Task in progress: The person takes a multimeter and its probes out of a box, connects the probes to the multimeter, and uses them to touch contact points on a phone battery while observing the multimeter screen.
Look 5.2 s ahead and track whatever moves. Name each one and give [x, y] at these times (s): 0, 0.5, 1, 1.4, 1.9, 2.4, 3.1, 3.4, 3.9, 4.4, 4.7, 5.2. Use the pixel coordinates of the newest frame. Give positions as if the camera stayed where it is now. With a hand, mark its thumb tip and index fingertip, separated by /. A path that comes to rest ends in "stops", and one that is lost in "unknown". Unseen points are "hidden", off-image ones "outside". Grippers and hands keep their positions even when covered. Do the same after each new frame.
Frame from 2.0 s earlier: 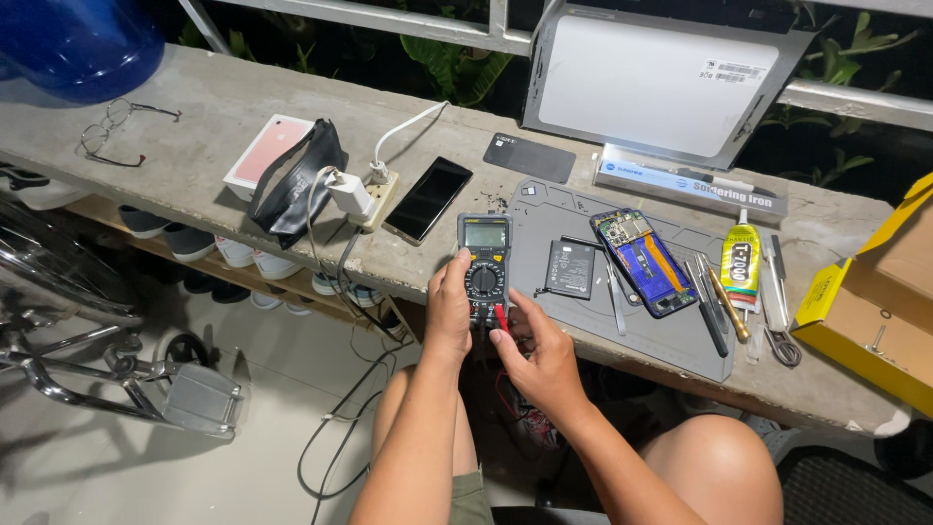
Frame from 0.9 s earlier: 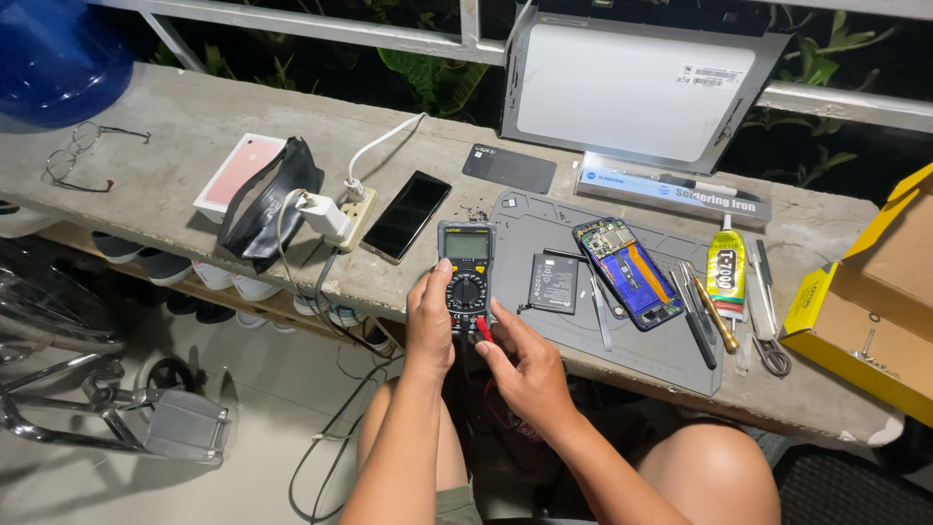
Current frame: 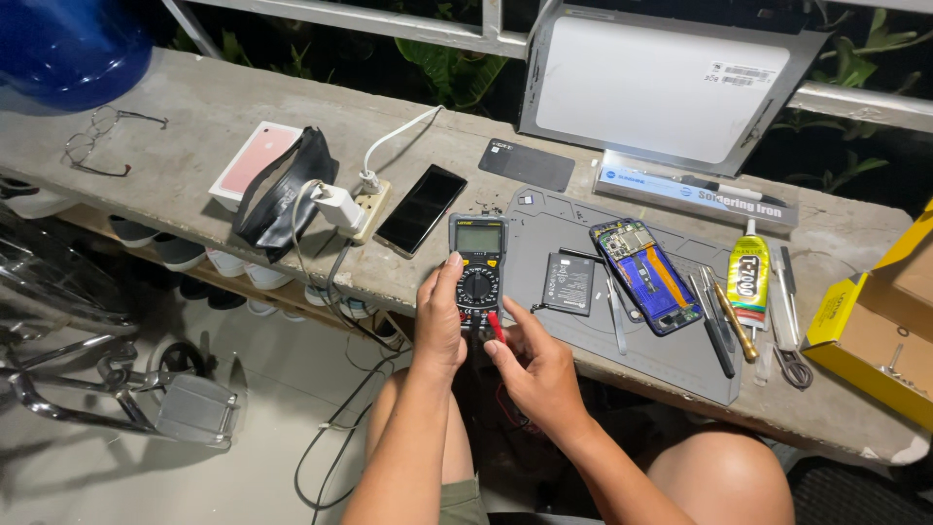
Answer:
grey digital multimeter: [477, 270] [459, 265] [446, 261] [456, 253] stops
red test probe with lead: [496, 327] [486, 333] [459, 353] [466, 391] [473, 402] [459, 406] [439, 334] stops
black test probe with lead: [475, 330] [475, 333] [456, 352] [467, 379] [476, 386] [464, 394] hidden hidden hidden hidden hidden hidden
left hand: [460, 256]/[472, 264] [433, 254]/[469, 262] [422, 246]/[442, 259] [443, 231]/[430, 278] [439, 231]/[431, 277] [439, 251]/[430, 273] [458, 270]/[452, 259] stops
right hand: [491, 346]/[503, 301] [477, 360]/[472, 338] [463, 401]/[455, 384] [482, 469]/[479, 456] [502, 450]/[484, 434] [492, 444]/[473, 430] [470, 348]/[471, 301] [464, 340]/[465, 293] stops

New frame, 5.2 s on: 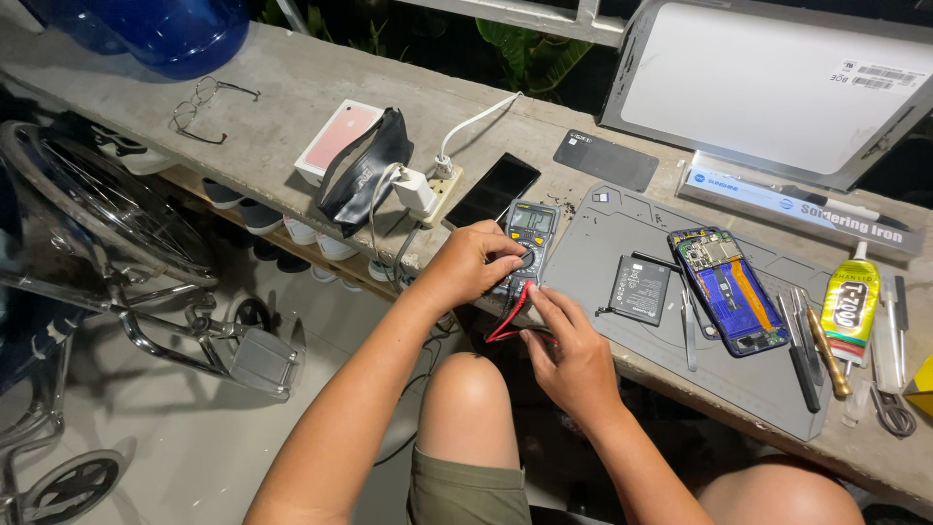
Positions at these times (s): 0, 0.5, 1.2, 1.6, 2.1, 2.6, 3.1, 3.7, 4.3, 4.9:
red test probe with lead: [503, 322] [503, 322] [529, 312] [581, 292] [601, 286] [590, 323] [572, 319] [557, 316] [672, 299] [666, 332]
black test probe with lead: hidden hidden [515, 308] [578, 287] [595, 280] [598, 294] [583, 323] [610, 324] [566, 283] [565, 295]
left hand: [519, 260]/[525, 252] [518, 261]/[525, 255] [574, 310]/[590, 268] [515, 269]/[529, 262] [668, 395]/[645, 415] [550, 291]/[572, 275] [474, 282]/[505, 269] [594, 305]/[607, 293] [596, 286]/[594, 286] [587, 301]/[582, 298]
right hand: [524, 334]/[528, 289] [525, 334]/[529, 290] [587, 311]/[573, 292] [616, 329]/[601, 311] [639, 311]/[626, 303] [638, 344]/[621, 375] [638, 361]/[619, 355] [623, 339]/[605, 331] [650, 304]/[649, 285] [629, 327]/[637, 320]

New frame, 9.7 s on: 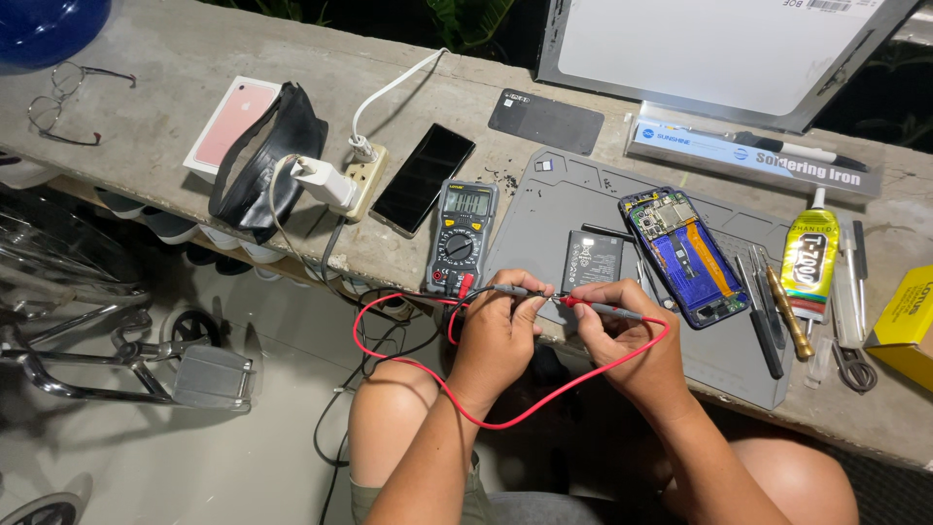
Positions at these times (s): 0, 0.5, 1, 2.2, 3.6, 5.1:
grey digital multimeter: [461, 238] [461, 238] [461, 238] [460, 233] [438, 239] [450, 216]
red test probe with lead: [606, 309] [607, 309] [607, 307] [422, 207] [393, 232] [367, 251]
black test probe with lead: [515, 290] [515, 291] [516, 290] hidden [397, 249] [370, 263]
left hand: [543, 291]/[538, 288] [543, 291]/[538, 289] [543, 292]/[537, 292] [441, 230]/[431, 237] [425, 234]/[438, 250] [393, 233]/[419, 252]
right hand: [576, 306]/[582, 298] [575, 305]/[581, 297] [576, 303]/[581, 297] [486, 256]/[491, 227] [469, 298]/[456, 281] [527, 224]/[522, 200]

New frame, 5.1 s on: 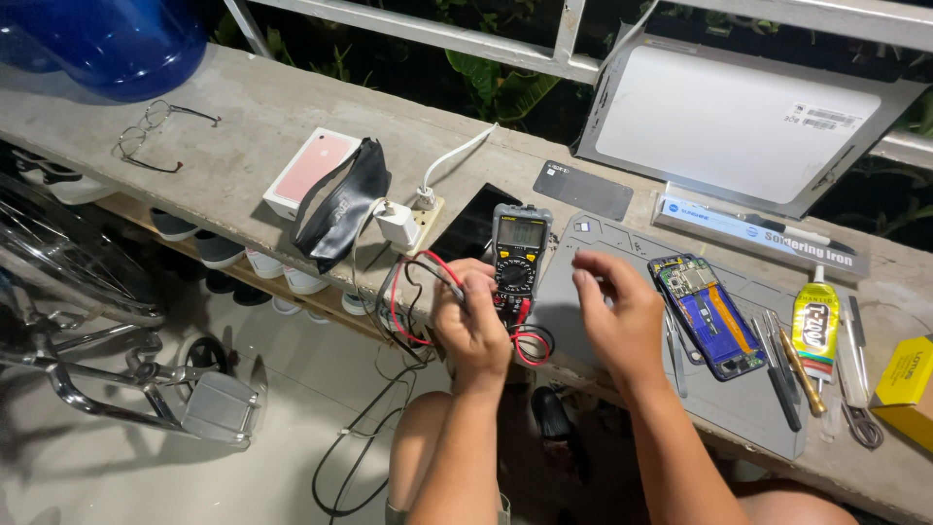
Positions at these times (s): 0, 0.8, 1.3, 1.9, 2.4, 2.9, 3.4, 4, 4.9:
red test probe with lead: [455, 284] [554, 322] [564, 317] [571, 327] stops
black test probe with lead: [456, 295] [688, 373] [654, 373] [648, 366] [642, 366] [641, 363] [639, 322] stops
left hand: [483, 270]/[496, 289] [575, 328]/[577, 329] [582, 318]/[585, 314] [589, 339]/[589, 331] stops
right hand: [582, 275]/[579, 254] [656, 345]/[654, 336] [624, 358]/[628, 354] [617, 355]/[621, 349] [613, 358]/[619, 355] [613, 358]/[622, 350] [624, 332]/[637, 319] [617, 338]/[628, 325] [615, 338]/[626, 324]

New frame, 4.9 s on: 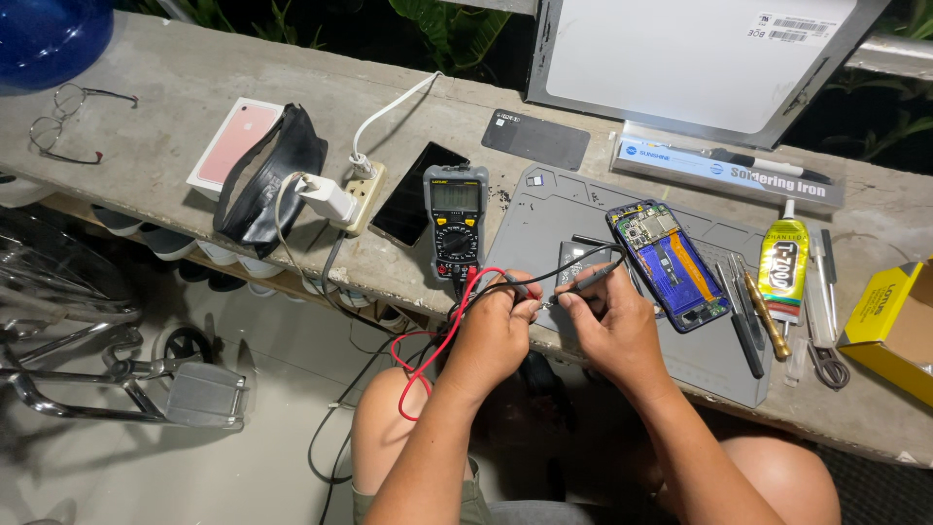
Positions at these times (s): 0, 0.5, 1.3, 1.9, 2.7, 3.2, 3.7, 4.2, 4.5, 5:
black test probe with lead: [589, 281] [589, 280] [588, 281] [589, 282] [597, 294] [592, 334] stops
right hand: [565, 295]/[577, 280] [565, 294]/[576, 278] [564, 295]/[577, 279] [567, 296]/[578, 280] [572, 300]/[585, 290] [561, 326]/[579, 329] [567, 323]/[583, 325] stops

